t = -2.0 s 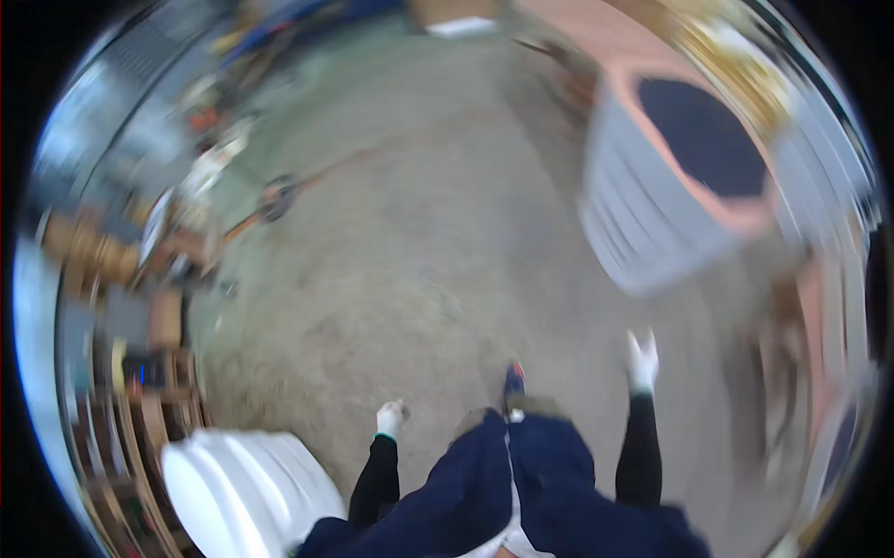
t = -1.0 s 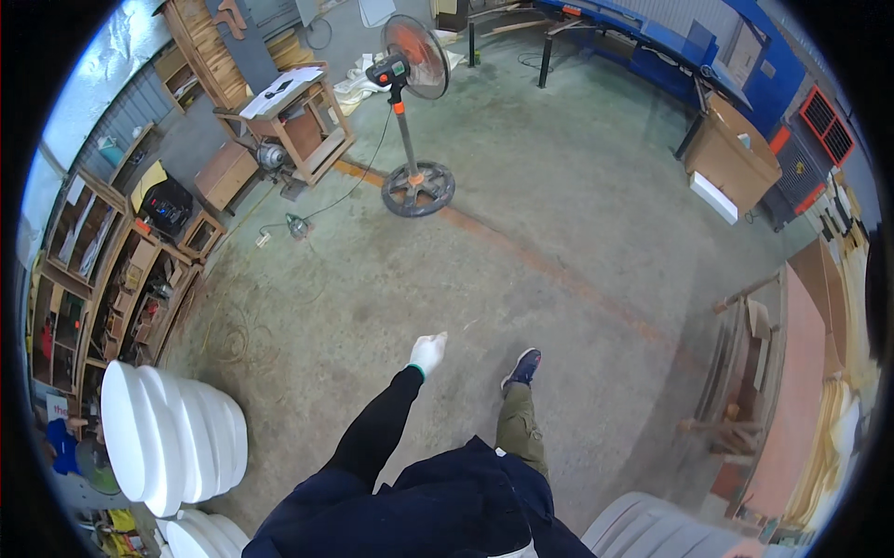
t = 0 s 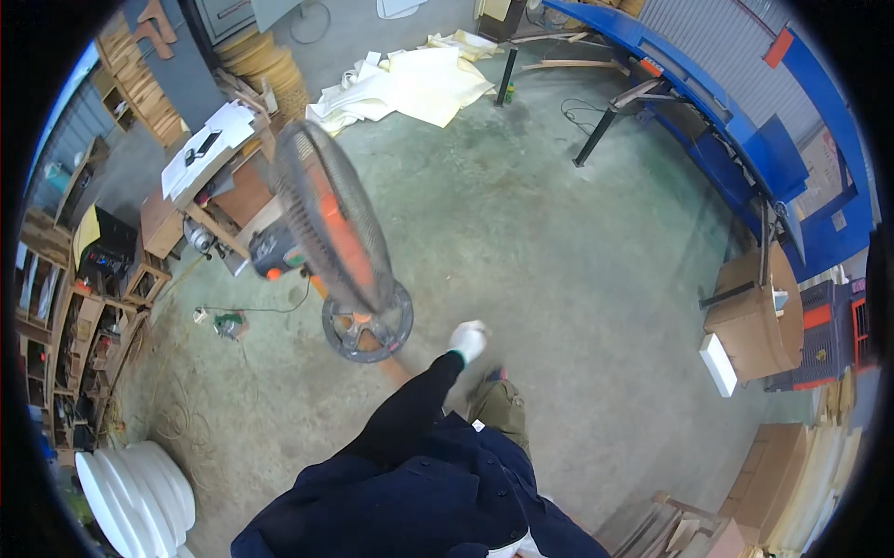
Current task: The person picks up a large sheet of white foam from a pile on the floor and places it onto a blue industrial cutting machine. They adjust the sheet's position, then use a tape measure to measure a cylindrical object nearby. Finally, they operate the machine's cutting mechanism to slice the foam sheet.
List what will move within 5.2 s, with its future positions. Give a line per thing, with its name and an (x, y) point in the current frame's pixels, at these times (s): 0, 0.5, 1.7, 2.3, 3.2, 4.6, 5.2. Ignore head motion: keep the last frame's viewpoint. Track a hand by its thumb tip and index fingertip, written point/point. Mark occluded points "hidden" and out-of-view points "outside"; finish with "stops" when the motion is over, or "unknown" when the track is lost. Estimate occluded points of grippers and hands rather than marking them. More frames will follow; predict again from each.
large white foam sheet: (426, 95) (426, 95) (426, 95) (426, 95) (417, 73) (393, 36) (372, 6)
left hand: (478, 335)/(479, 334) (436, 210)/(432, 216) (374, 93)/(373, 96) (375, 81)/(376, 85) (414, 111)/(418, 116) (376, 28)/(386, 40) outside
right hand: (531, 473)/(532, 478) (573, 259)/(573, 267) (479, 54)/(480, 58) (463, 70)/(465, 74) (411, 58)/(411, 62) (387, 17)/(386, 27) (409, 24)/(411, 30)

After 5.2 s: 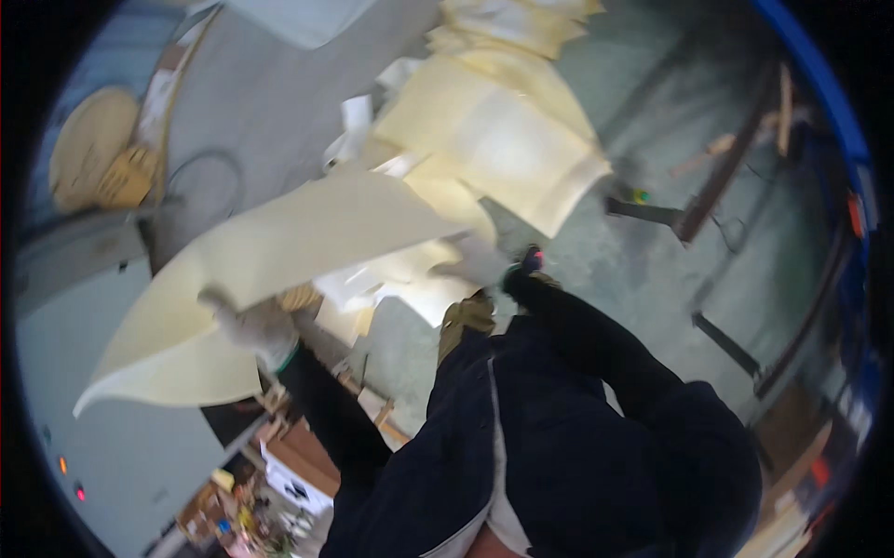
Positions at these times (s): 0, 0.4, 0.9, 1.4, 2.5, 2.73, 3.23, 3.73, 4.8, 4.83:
large white foam sheet: (286, 258) (267, 258) (311, 212) (325, 212) (612, 458) (672, 491) (782, 500) (829, 442) hidden hidden
left hand: (197, 300)/(209, 259) (133, 377)/(135, 317) (140, 273)/(152, 261) (216, 301)/(215, 297) (544, 391)/(562, 359) (716, 457)/(735, 421) unknown
right hand: (433, 270)/(440, 232) (470, 178)/(522, 128) (504, 99)/(525, 90) (519, 80)/(523, 58) (645, 517)/(654, 517) (652, 542)/(659, 544) (733, 543)/(735, 546) (778, 505)/(779, 504) unknown

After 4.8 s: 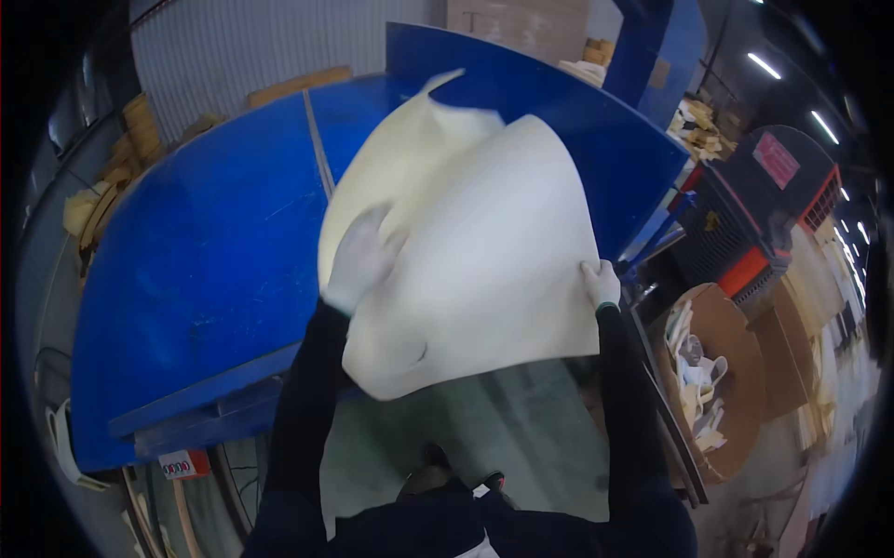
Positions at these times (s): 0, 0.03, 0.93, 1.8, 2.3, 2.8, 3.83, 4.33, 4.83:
large white foam sheet: (468, 251) (458, 253) (430, 300) (479, 409) (404, 289) (440, 62) (400, 217) (407, 234) (404, 233)
blue metal guide fence: (573, 119) (573, 119) (573, 119) (573, 119) (573, 119) (573, 119) (573, 119) (618, 178) (591, 156)
left hand: (410, 215)/(392, 186) (382, 252)/(359, 225) (312, 326)/(303, 337) (309, 348)/(315, 365) (318, 270)/(333, 273) (309, 8)/(315, 12) (330, 276)/(324, 277) (331, 273)/(325, 278) (320, 283)/(308, 287)
right hand: (580, 268)/(594, 272) (576, 268)/(592, 269) (487, 397)/(461, 416) (551, 487)/(544, 458) (593, 109)/(543, 101) (675, 4)/outside (488, 293)/(487, 300) (746, 246)/(736, 242) (733, 225)/(711, 228)

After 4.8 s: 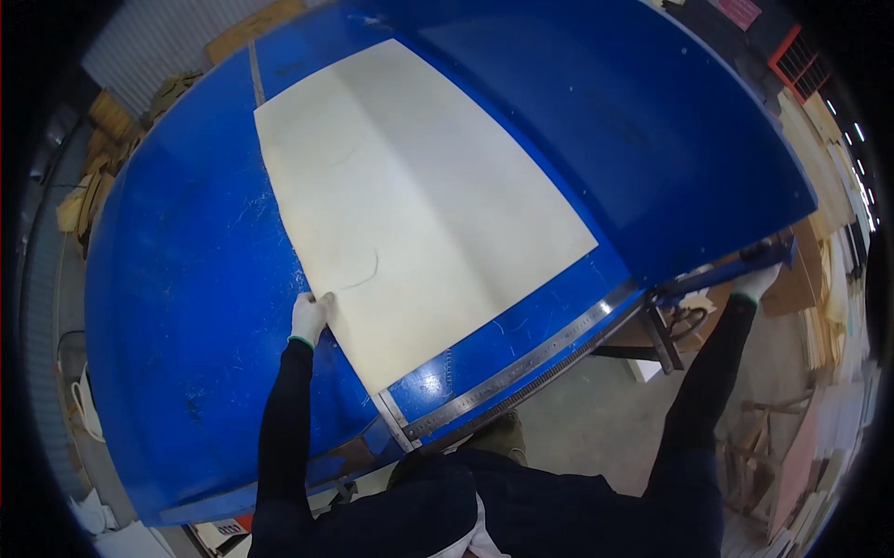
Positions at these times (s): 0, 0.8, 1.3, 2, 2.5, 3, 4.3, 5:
large white foam sheet: (412, 209) (350, 250) (351, 281) (330, 308) (320, 311) (309, 313) (287, 293) (287, 293)
blue metal guide fence: (643, 126) (601, 194) (631, 251) (617, 279) (617, 270) (608, 299) (426, 374) (426, 374)
metal handwheel: (684, 324) (684, 324) (624, 387) (587, 418) (581, 422) (565, 443) hidden (560, 438)
left hand: (330, 293)/(319, 294) (305, 423)/(296, 418) (306, 423)/(299, 419) (302, 420)/(293, 416) (302, 421)/(294, 418) (303, 423)/(296, 421) (277, 538)/(268, 541) (231, 520)/(228, 524)
right hand: (789, 249)/(766, 242) (707, 339)/(695, 320) (641, 357)/(637, 365) (612, 418)/(592, 414) (606, 392)/(602, 405) (571, 435)/(566, 429) (386, 470)/(379, 446) (328, 443)/(337, 444)

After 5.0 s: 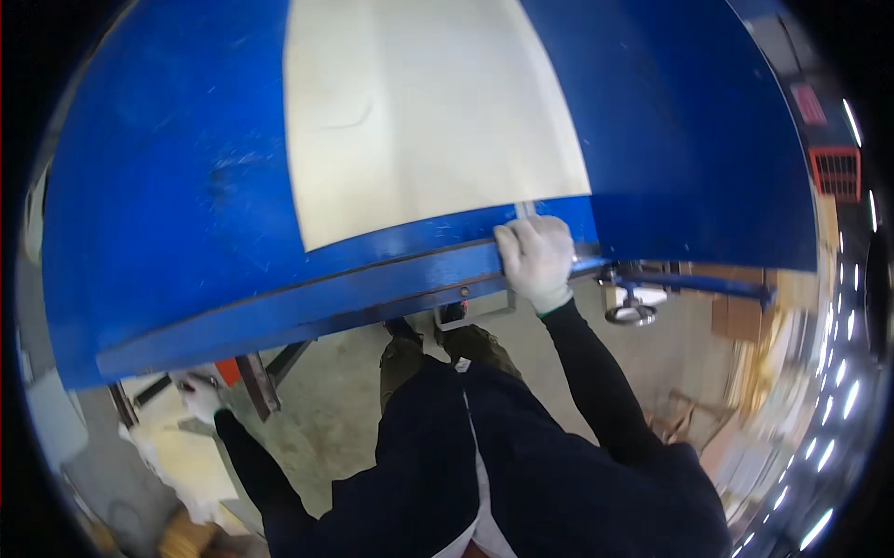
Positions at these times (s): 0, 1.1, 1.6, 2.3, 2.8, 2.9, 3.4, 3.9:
blue metal guide fence: (684, 139) (684, 139) (684, 139) (684, 139) (684, 139) (684, 139) (688, 195) (685, 199)
metal handwheel: (630, 314) (630, 314) (630, 314) (630, 314) (630, 314) (630, 314) (633, 305) (644, 297)
left hand: (188, 373)/(179, 381) (436, 202)/(419, 175) (514, 257)/(501, 219) (514, 264)/(514, 222) (509, 258)/(504, 224) (508, 254)/(501, 223) (492, 236)/(482, 216) (493, 235)/(481, 216)
right hand: (506, 230)/(514, 235) (522, 254)/(534, 242) (469, 446)/(468, 450) (480, 439)/(481, 440) (492, 421)/(491, 423) (500, 413)/(500, 416) (619, 301)/(621, 309) (673, 293)/(653, 295)

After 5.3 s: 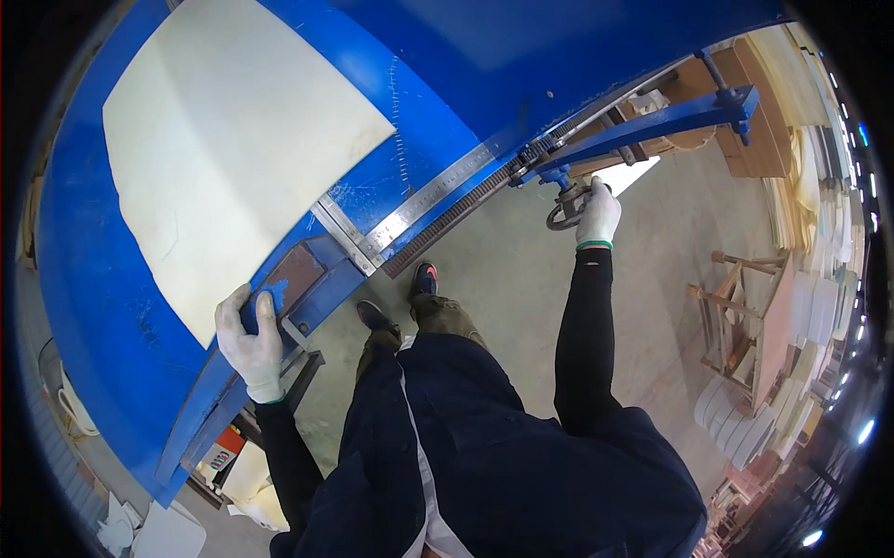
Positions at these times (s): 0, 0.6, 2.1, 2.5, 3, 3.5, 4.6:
large white foam sheet: (235, 146) (228, 136) (239, 103) (241, 102) (214, 150) (214, 150) hidden
blue metal guide fence: (538, 49) outside outside outside outside outside hidden
metal handwheel: (573, 208) (583, 203) (551, 206) (551, 206) (551, 206) (551, 206) hidden
left hand: (262, 297)/(245, 288) (207, 295)/(184, 281) (179, 197)/(161, 217) (180, 193)/(158, 203) (156, 461)/(157, 461) (257, 372)/(263, 390) (661, 383)/(664, 374)
right hand: (598, 178)/(589, 187) (558, 189)/(597, 186) (382, 143)/(387, 111) (360, 154)/(372, 115) (279, 294)/(276, 262) (277, 285)/(278, 265) (631, 468)/(626, 475)

